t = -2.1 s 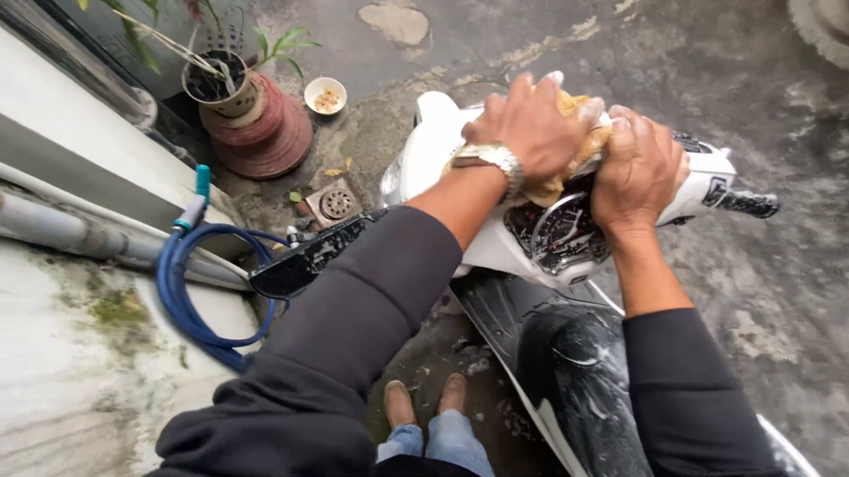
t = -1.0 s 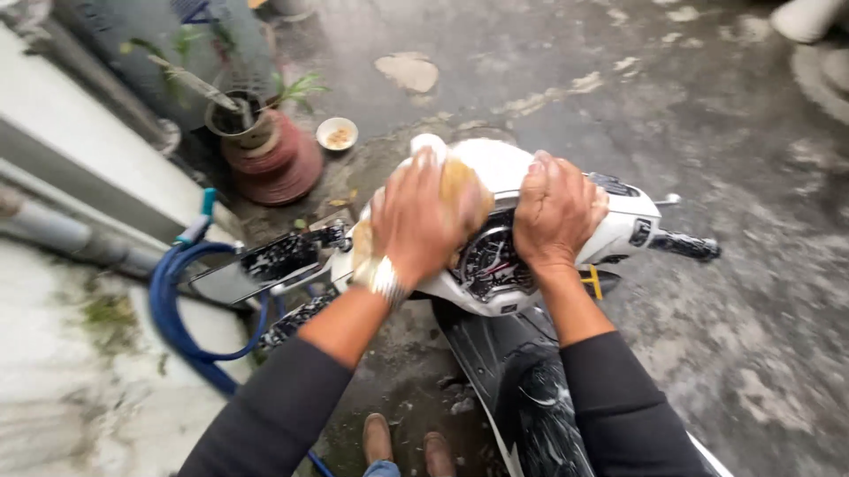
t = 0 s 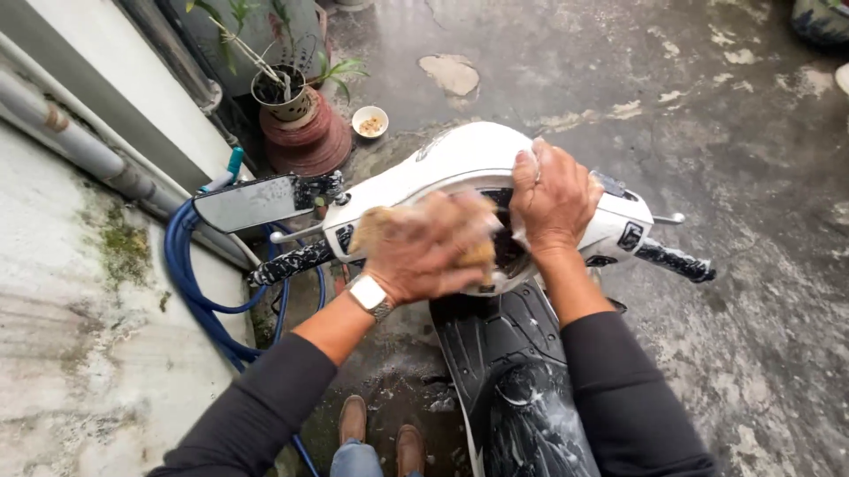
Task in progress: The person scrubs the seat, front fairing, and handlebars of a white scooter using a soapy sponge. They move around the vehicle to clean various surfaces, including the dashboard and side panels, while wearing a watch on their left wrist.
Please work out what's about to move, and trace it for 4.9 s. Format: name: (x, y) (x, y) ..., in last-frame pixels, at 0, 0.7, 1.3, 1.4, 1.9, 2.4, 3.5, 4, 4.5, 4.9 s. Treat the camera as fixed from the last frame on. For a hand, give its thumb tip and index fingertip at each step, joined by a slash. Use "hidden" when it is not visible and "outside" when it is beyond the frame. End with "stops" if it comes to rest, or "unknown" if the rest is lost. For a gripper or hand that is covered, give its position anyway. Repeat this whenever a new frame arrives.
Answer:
yellow-brown soapy sponge: (427, 238) (451, 273) (436, 198) (444, 199) (443, 177) (462, 172) (406, 171) (379, 182) (375, 184) (380, 172)
left hand: (489, 267)/(487, 218) (429, 268)/(399, 263) (460, 179)/(427, 151) (471, 180)/(440, 155) (460, 140)/(454, 140) (506, 151)/(480, 138) (403, 149)/(424, 134) (380, 161)/(409, 153) (375, 167)/(401, 159) (383, 143)/(410, 149)
right hand: (517, 156)/(533, 145) (524, 159)/(537, 149) (525, 157)/(539, 147) (525, 155)/(539, 145) (522, 158)/(536, 146) (528, 162)/(533, 151) (470, 166)/(495, 150) (464, 165)/(479, 148) (456, 159)/(476, 143) (467, 159)/(482, 144)

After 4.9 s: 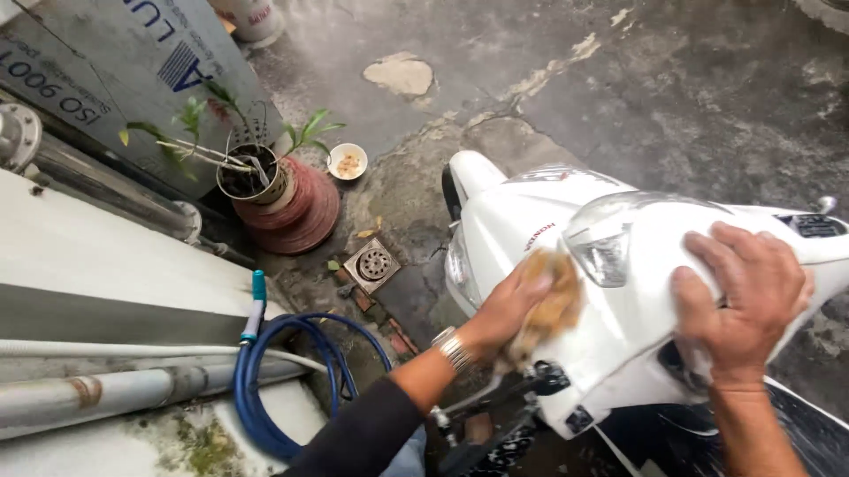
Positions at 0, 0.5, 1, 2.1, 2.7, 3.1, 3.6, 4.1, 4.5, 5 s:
yellow-brown soapy sponge: (547, 299) (587, 282) (609, 321) (678, 260) (655, 223) (667, 209) (628, 192) (660, 204) (611, 189) (589, 169)
left hand: (553, 273)/(552, 249) (592, 278)/(593, 230) (626, 305)/(630, 241) (699, 253)/(707, 195) (677, 205)/(680, 185) (676, 192)/(707, 184) (656, 165)/(677, 179) (667, 200)/(684, 197) (632, 179)/(649, 177) (614, 159)/(602, 167)
right hand: (691, 270)/(699, 244) (695, 275)/(701, 246) (697, 265)/(705, 240) (739, 280)/(753, 241) (722, 275)/(748, 245) (722, 292)/(787, 270) (708, 221)/(782, 233) (704, 174)/(790, 219) (723, 168)/(798, 202) (745, 171)/(797, 205)

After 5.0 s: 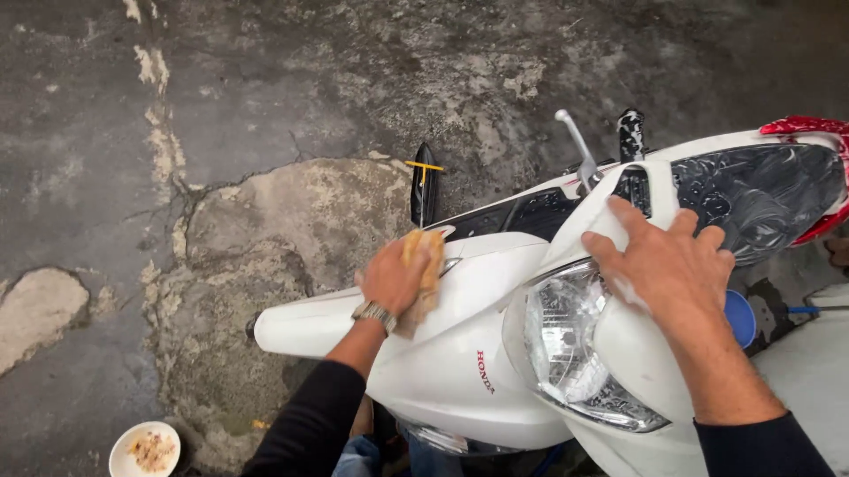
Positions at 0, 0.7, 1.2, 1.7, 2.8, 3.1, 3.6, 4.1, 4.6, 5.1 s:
yellow-brown soapy sponge: (421, 272) (402, 288) (470, 285) (487, 268) (427, 288) (365, 298) (357, 321) (485, 327) (434, 325) (406, 324)
left hand: (430, 250)/(417, 250) (411, 271)/(395, 257) (468, 278)/(442, 242) (490, 268)/(475, 233) (438, 286)/(418, 256) (371, 279)/(362, 275) (345, 313)/(360, 322) (505, 345)/(475, 292) (458, 332)/(429, 285) (441, 337)/(403, 290)
right hand: (587, 227)/(619, 198) (579, 229)/(618, 196) (570, 237)/(615, 200) (575, 241)/(616, 200) (582, 233)/(623, 195) (589, 232)/(627, 198) (599, 235)/(631, 200) (586, 231)/(628, 191) (584, 234)/(620, 197) (580, 237)/(619, 198)

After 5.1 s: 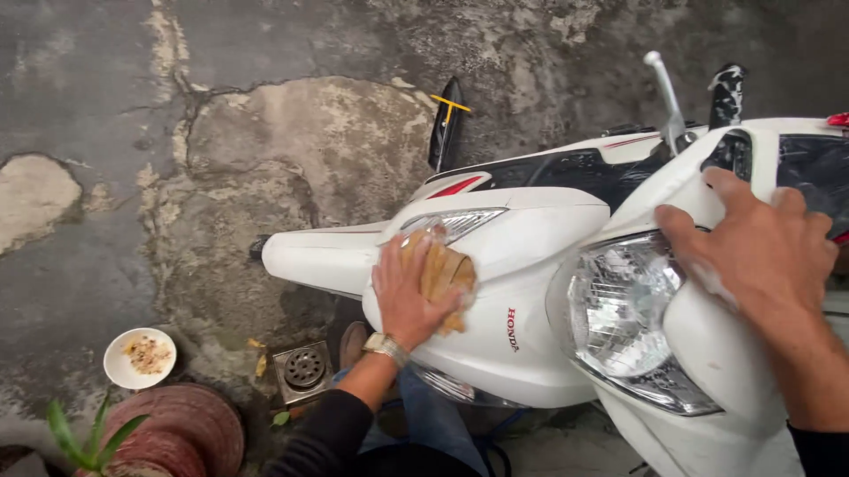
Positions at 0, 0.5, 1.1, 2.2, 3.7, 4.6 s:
yellow-brown soapy sponge: (443, 278) (577, 276) (749, 225) (727, 228) (784, 217) (573, 206)
left hand: (479, 297)/(445, 242) (597, 269)/(595, 226) (766, 236)/(738, 167) (727, 253)/(748, 193) (785, 224)/(808, 182) (572, 232)/(599, 186)
right hand: (670, 211)/(720, 171) (742, 220)/(738, 183) (799, 196)/(794, 176) (812, 224)/(793, 216) (821, 377)/(821, 366) (813, 378)/(814, 369)

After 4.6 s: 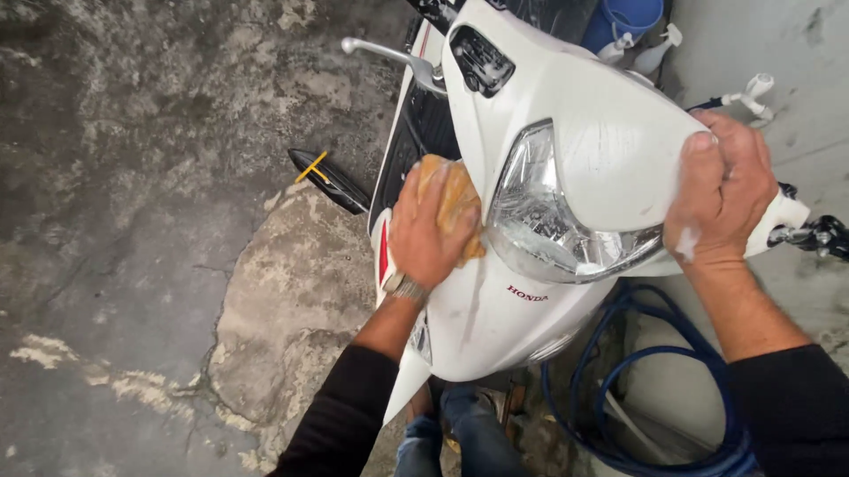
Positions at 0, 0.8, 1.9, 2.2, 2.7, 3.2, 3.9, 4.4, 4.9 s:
yellow-brown soapy sponge: (448, 205) (413, 234) (496, 319) (599, 364) (594, 302) (583, 293) (586, 312) (595, 348) (548, 303)
left hand: (471, 220)/(443, 173) (418, 245)/(386, 217) (500, 341)/(485, 289) (602, 385)/(563, 310) (742, 200)/(731, 95) (693, 136)/(697, 101) (716, 249)/(751, 148) (722, 234)/(755, 149) (732, 242)/(748, 146)
right hand: (703, 141)/(700, 118) (706, 137)/(704, 114) (716, 150)/(723, 116) (638, 408)/(668, 327) (556, 280)/(614, 262) (586, 262)/(612, 249) (591, 290)/(613, 282) (599, 328)/(604, 332) (527, 298)/(553, 269)

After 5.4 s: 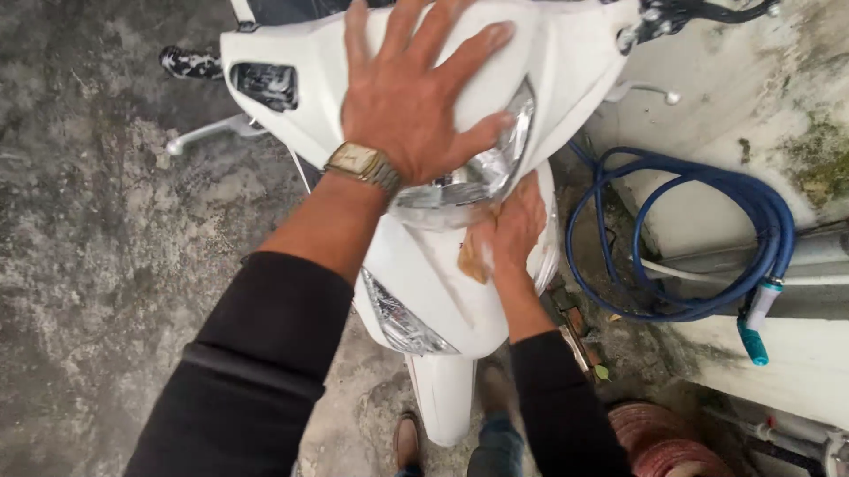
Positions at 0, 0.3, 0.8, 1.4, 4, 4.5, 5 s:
yellow-brown soapy sponge: (486, 244) (476, 249) (507, 93) (497, 97) (516, 292) (497, 313) outside
left hand: (516, 116)/(505, 26) (511, 106)/(498, 23) (463, 54)/outside (428, 44)/outside (444, 42)/(408, 0) (443, 45)/outside (382, 22)/outside
right hand: (474, 214)/(505, 180) (486, 229)/(502, 203) (497, 98)/(530, 50) (476, 97)/(512, 38) (519, 266)/(548, 253) (495, 290)/(510, 302) outside

